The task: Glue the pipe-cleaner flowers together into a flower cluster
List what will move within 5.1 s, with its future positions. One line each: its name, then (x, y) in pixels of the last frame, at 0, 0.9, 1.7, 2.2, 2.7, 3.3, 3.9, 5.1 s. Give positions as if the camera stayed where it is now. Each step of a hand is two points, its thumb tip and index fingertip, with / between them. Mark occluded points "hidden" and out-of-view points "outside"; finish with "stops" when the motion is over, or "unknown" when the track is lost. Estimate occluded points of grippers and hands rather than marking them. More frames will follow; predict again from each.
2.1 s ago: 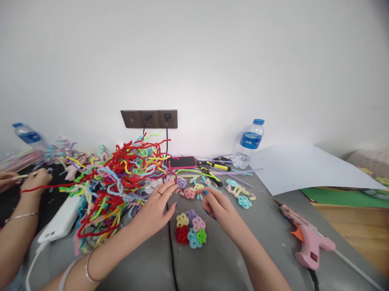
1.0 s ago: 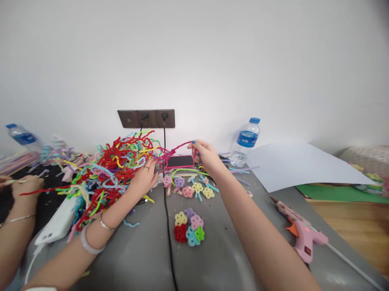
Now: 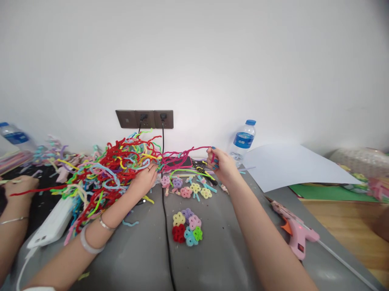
teal pipe cleaner: hidden (158, 166) (170, 163) (161, 167) (208, 124) (210, 130) (197, 140) (180, 159)
tangle of magenta pipe cleaners: (181, 157) (170, 158) (176, 150) (171, 155) (176, 152) (180, 157) (179, 153) (178, 154)
right hand: (209, 147)/(210, 151) (158, 166)/(159, 163) (174, 156)/(170, 158) (166, 169)/(161, 167) (206, 134)/(195, 139) (212, 137)/(210, 157) (194, 154)/(193, 159) (177, 161)/(182, 161)

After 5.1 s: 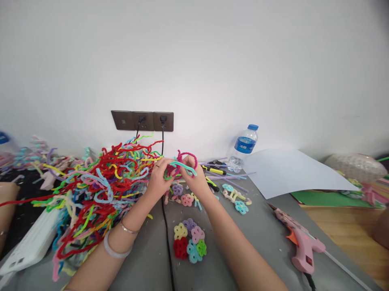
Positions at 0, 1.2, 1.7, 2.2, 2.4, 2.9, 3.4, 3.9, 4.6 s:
teal pipe cleaner: (182, 166) outside (229, 214) (218, 227) (214, 197) (210, 202) (211, 198) (183, 177) (264, 194)
tangle of magenta pipe cleaners: (181, 161) (173, 159) (183, 165) (182, 168) stops
left hand: (172, 170)/(176, 165) (164, 164)/(169, 158) (169, 174)/(177, 161) (202, 195)/(204, 205) (177, 185)/(178, 188) (156, 189)/(157, 189) (162, 205)/(163, 192) (185, 188)/(188, 181) (189, 180)/(188, 179)
right hand: (179, 168)/(185, 168) outside (240, 166)/(237, 167) (231, 176)/(227, 175) (245, 180)/(242, 177) (272, 202)/(266, 200) (262, 201)/(256, 200) (241, 200)/(215, 193) (245, 212)/(236, 214)

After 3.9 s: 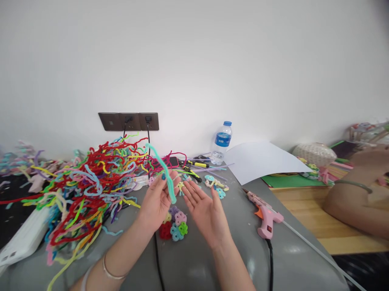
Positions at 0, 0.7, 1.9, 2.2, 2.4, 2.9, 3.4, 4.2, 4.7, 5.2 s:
teal pipe cleaner: (164, 168) (233, 178) (228, 176) (229, 175) (229, 175) (210, 174) (194, 156) (227, 194) (186, 221) (240, 203)
pair of translucent glue sticks: hidden hidden hidden (187, 161) (186, 143) (172, 151) (183, 176) (164, 183) (175, 189) (189, 197)
left hand: (167, 177)/(169, 171) (175, 174)/(175, 174) unknown
right hand: (211, 183)/(193, 180) (219, 194)/(212, 197) (218, 193)/(211, 197) (218, 193)/(211, 197) (219, 193)/(211, 197) (214, 189)/(204, 190) (192, 176)/(194, 180) (210, 182)/(203, 188) (176, 210)/(184, 223) (192, 206)/(201, 224)

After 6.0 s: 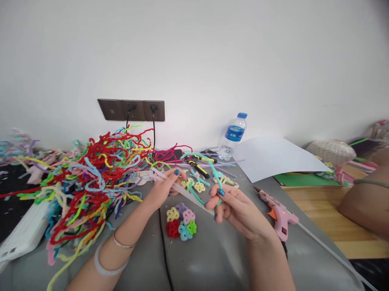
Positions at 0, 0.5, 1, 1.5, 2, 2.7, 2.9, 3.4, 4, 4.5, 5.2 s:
teal pipe cleaner: (211, 167) (196, 171) (193, 189) (192, 199) (253, 213) (252, 214) (244, 219) (220, 207) (218, 203) (222, 206) (221, 210)
pair of translucent glue sticks: (184, 192) (183, 198) (190, 213) (196, 207) (199, 192) (206, 189) (206, 194) (211, 207) (215, 218) (207, 192) (203, 186)
left hand: (181, 170)/(183, 182) (191, 186)/(188, 197) (189, 186)/(186, 193) (193, 191)/(186, 193) (185, 180)/(177, 184) (172, 193)/(185, 194) (176, 200)/(190, 202) (188, 212)/(179, 223) (193, 217)/(181, 228) (191, 201)/(183, 210) (191, 196)/(184, 203)
right hand: (219, 190)/(213, 195) (200, 177)/(199, 185) (197, 177)/(195, 177) (197, 175)/(199, 178) (194, 190)/(192, 185) (204, 184)/(204, 181) (198, 189)/(200, 186) (225, 222)/(204, 208) (195, 199)/(195, 201) (195, 188)/(198, 191) (195, 186)/(198, 188)

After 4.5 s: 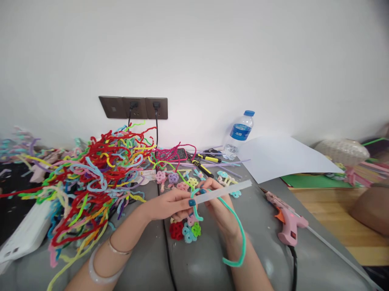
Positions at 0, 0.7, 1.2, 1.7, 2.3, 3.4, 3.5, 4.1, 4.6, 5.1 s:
teal pipe cleaner: (230, 209) (228, 214) (203, 172) (207, 199) (214, 203) (211, 200) (210, 198) (203, 208) (193, 184) (204, 216)
pair of translucent glue sticks: (214, 194) (208, 187) (206, 180) (218, 237) (204, 182) (205, 186) (205, 190) (214, 224) (202, 172) (217, 221)
left hand: (197, 204)/(188, 212) (196, 198)/(189, 204) (190, 190)/(195, 191) (198, 231)/(195, 243) (190, 193)/(194, 193) (191, 194)/(196, 190) (191, 198)/(197, 198) (196, 222)/(199, 227) (189, 185)/(194, 187) (194, 218)/(203, 218)
right hand: (200, 189)/(203, 192) (200, 188)/(203, 190) (197, 202)/(194, 204) (197, 209)/(204, 205) (202, 199)/(200, 203) (204, 195)/(200, 198) (207, 195)/(204, 200) (209, 190)/(213, 195) (201, 192)/(205, 203) (208, 200)/(216, 210)

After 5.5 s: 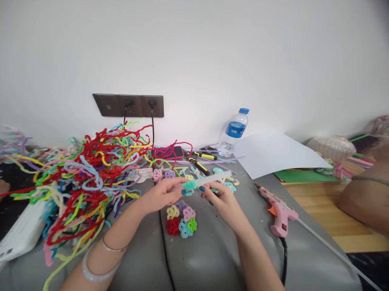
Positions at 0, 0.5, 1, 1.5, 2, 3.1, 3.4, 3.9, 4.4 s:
teal pipe cleaner: (191, 186) (196, 208) (195, 186) (195, 186) (196, 190) (204, 188) (218, 183) (221, 183) (223, 190)
pair of translucent glue sticks: (205, 180) (207, 210) (206, 184) (205, 182) (207, 185) (212, 184) (206, 189) (198, 191) (185, 194)
left hand: (188, 191)/(194, 186) (190, 211)/(199, 208) (192, 194)/(195, 186) (190, 192)/(191, 189) (192, 196)/(186, 201) (193, 196)/(188, 204) (194, 197)/(187, 209) (188, 196)/(178, 204) (169, 196)/(164, 201)
right hand: (201, 186)/(205, 200) (205, 199)/(207, 210) (202, 186)/(198, 189) (201, 186)/(196, 187) (199, 186)/(190, 188) (196, 187)/(199, 198) (212, 182)/(214, 193) (217, 181)/(218, 190) (219, 188)/(220, 199)

